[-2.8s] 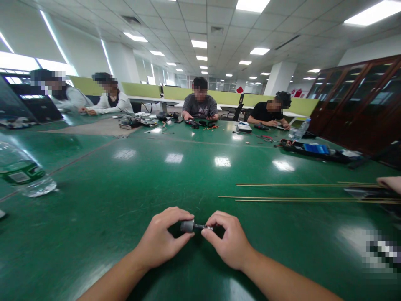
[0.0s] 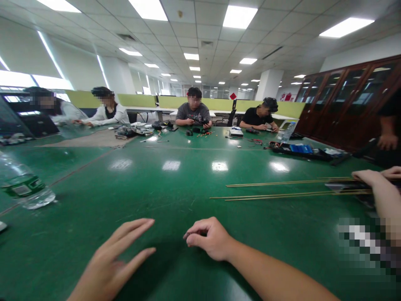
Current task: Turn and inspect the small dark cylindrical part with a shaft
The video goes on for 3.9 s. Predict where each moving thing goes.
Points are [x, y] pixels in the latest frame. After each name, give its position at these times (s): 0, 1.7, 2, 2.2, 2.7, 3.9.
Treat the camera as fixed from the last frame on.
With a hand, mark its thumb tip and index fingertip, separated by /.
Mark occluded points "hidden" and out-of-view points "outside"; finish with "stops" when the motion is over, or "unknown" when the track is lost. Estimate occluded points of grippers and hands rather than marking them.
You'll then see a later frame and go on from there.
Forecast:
small dark cylindrical part with a shaft: hidden outside outside [16, 281] [107, 222] [190, 230]

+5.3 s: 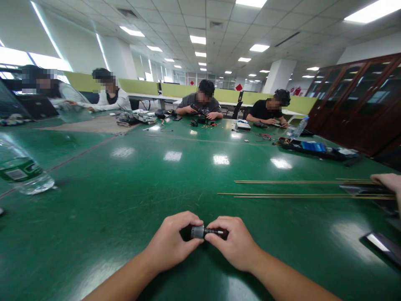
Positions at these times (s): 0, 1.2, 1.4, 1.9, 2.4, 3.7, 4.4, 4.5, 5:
left hand: [200, 239]/[203, 227] [199, 238]/[202, 226] [198, 238]/[202, 226] [197, 238]/[200, 227] [197, 237]/[200, 226] [197, 234]/[200, 223] stops

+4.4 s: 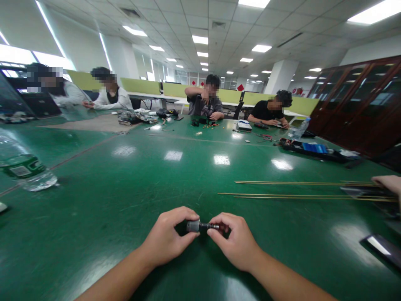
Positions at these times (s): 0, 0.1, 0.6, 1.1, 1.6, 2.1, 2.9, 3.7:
small dark cylindrical part with a shaft: [200, 227] [200, 226] [200, 225] [199, 224] [198, 224] [197, 222] [196, 221] [195, 219]
left hand: [195, 232]/[198, 221] [195, 231]/[198, 220] [194, 230]/[198, 219] [194, 229]/[197, 218] [193, 228]/[196, 217] [192, 227]/[195, 217] [191, 226]/[194, 215] [189, 225]/[193, 214]

